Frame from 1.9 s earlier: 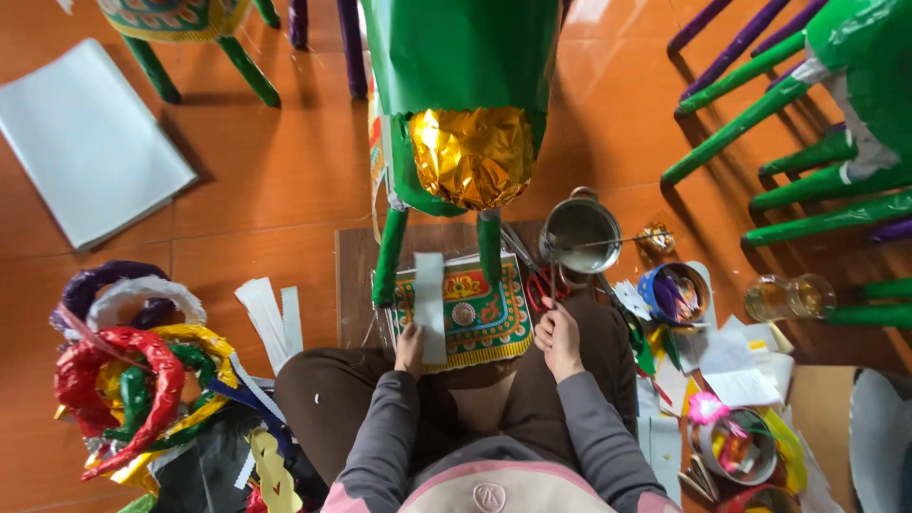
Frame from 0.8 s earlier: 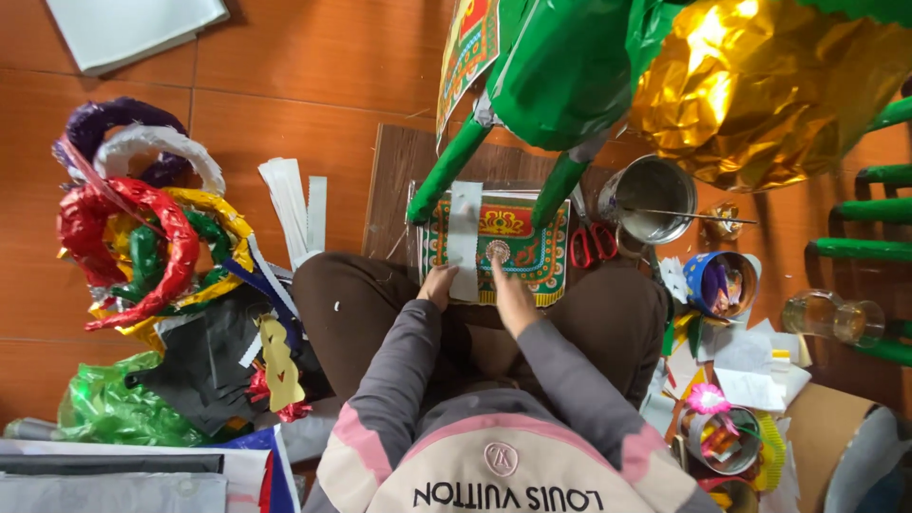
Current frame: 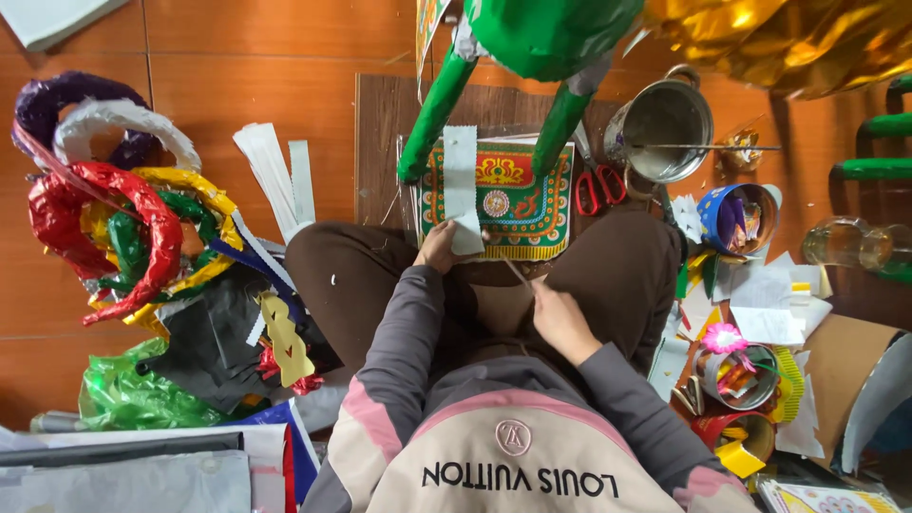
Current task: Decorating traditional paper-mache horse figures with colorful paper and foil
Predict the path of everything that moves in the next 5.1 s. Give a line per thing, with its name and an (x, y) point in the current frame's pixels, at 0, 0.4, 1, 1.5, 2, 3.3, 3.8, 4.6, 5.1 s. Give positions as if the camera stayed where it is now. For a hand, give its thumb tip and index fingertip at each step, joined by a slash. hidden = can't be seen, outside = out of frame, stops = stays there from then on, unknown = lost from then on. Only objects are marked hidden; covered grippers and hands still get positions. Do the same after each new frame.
green paper strip with white backing: (460, 190) (463, 195) (467, 196) (470, 196) (474, 197) (540, 173) (788, 164) outside outside
thin wooden glue stick: (514, 268) (470, 161) (484, 183) (493, 198) (525, 156) (783, 248) stops
left hand: (458, 218)/(458, 221) (462, 217)/(456, 221) (464, 215)/(453, 221) (467, 217)/(455, 222) (470, 214)/(469, 213) (521, 213)/(529, 164) (466, 161)/(497, 133) outside outside
right hand: (537, 298)/(527, 287) (489, 198)/(479, 182) (510, 214)/(501, 193) (528, 233)/(504, 211) (546, 216)/(537, 188) (585, 217)/(583, 218) outside outside outside

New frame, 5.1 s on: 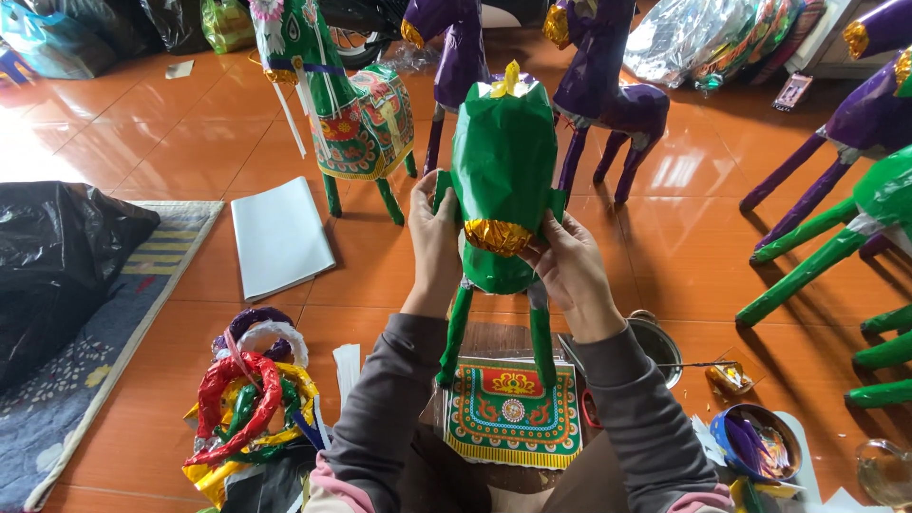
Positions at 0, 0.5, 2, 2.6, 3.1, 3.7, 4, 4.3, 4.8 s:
left hand: (442, 185)/(432, 174) (462, 184)/(453, 167) (475, 200)/(463, 187) (445, 192)/(462, 175) (499, 202)/(452, 176) (490, 211)/(446, 165) (491, 213)/(448, 167) (490, 213)/(447, 168) (468, 202)/(427, 171)
right hand: (545, 208)/(538, 211) (539, 203)/(531, 207) (558, 226)/(566, 181) (541, 220)/(559, 188) (537, 221)/(563, 188) (515, 181)/(547, 133) (511, 182)/(554, 134) (506, 186)/(556, 135) (537, 230)/(545, 191)

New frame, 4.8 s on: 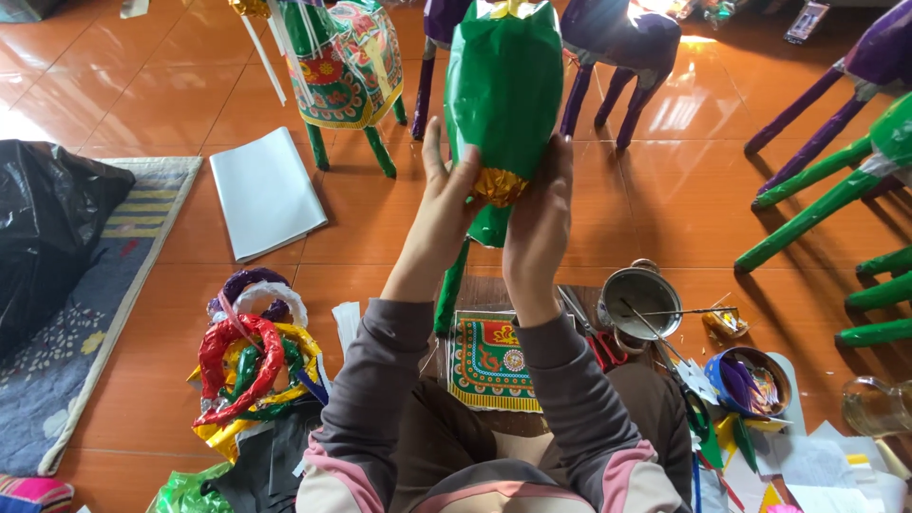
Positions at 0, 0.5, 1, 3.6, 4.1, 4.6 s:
scalloped decorative paper cutout with white backing: hidden hidden hidden outside (564, 364) (514, 356)
left hand: (477, 145)/(427, 110) (446, 138)/(482, 129) (445, 282)/(447, 283) unknown
right hand: (554, 175)/(562, 131) (507, 191)/(556, 141) (569, 281)/(560, 273) outside (529, 378)/(520, 371) (545, 348)/(534, 336)

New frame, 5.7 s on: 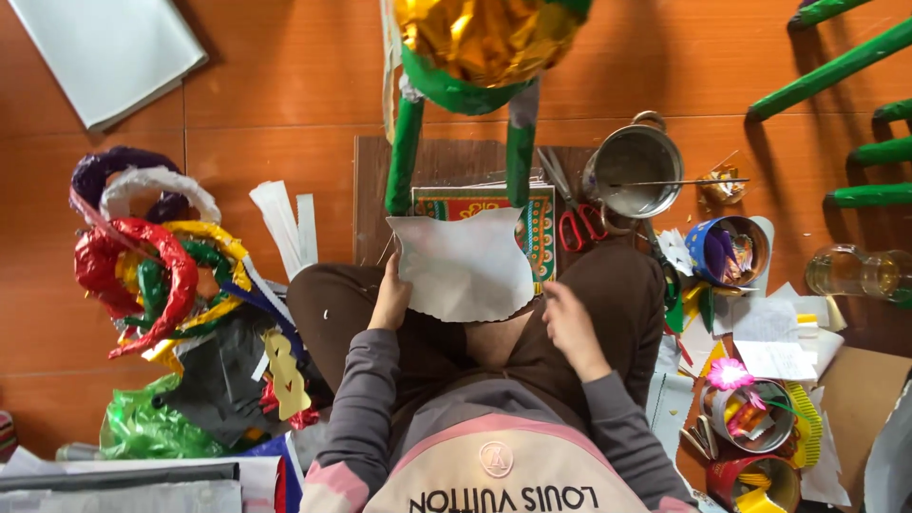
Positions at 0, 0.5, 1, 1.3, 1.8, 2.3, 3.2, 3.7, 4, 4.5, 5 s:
thin wooden glue stick: hidden hidden (418, 252) (406, 255) (420, 302) (428, 315) (574, 218) (575, 218) (572, 246) (639, 200) (630, 216)
scalloped decorative paper cutout with white backing: (462, 265) (461, 271) (461, 263) (459, 261) (459, 263) (458, 264) (460, 265) (459, 265) (460, 266) (464, 272) (480, 277)
left hand: (409, 285)/(398, 249) (405, 288)/(404, 256) (404, 279)/(399, 254) (401, 279)/(394, 255) (386, 255)/(401, 259) (389, 254)/(399, 255) (411, 284)/(399, 253) (410, 284)/(400, 253) (408, 286)/(398, 253) (411, 278)/(406, 247) (468, 289)/(456, 250)
right hand: (556, 303)/(550, 282) (530, 291)/(529, 264) (449, 287)/(434, 267) (435, 289)/(424, 269) (455, 332)/(440, 312) (464, 337)/(447, 320) (573, 235)/(573, 241) (568, 237)/(573, 240) (581, 244)/(589, 243) (647, 219)/(651, 222) (446, 213)/(454, 216)

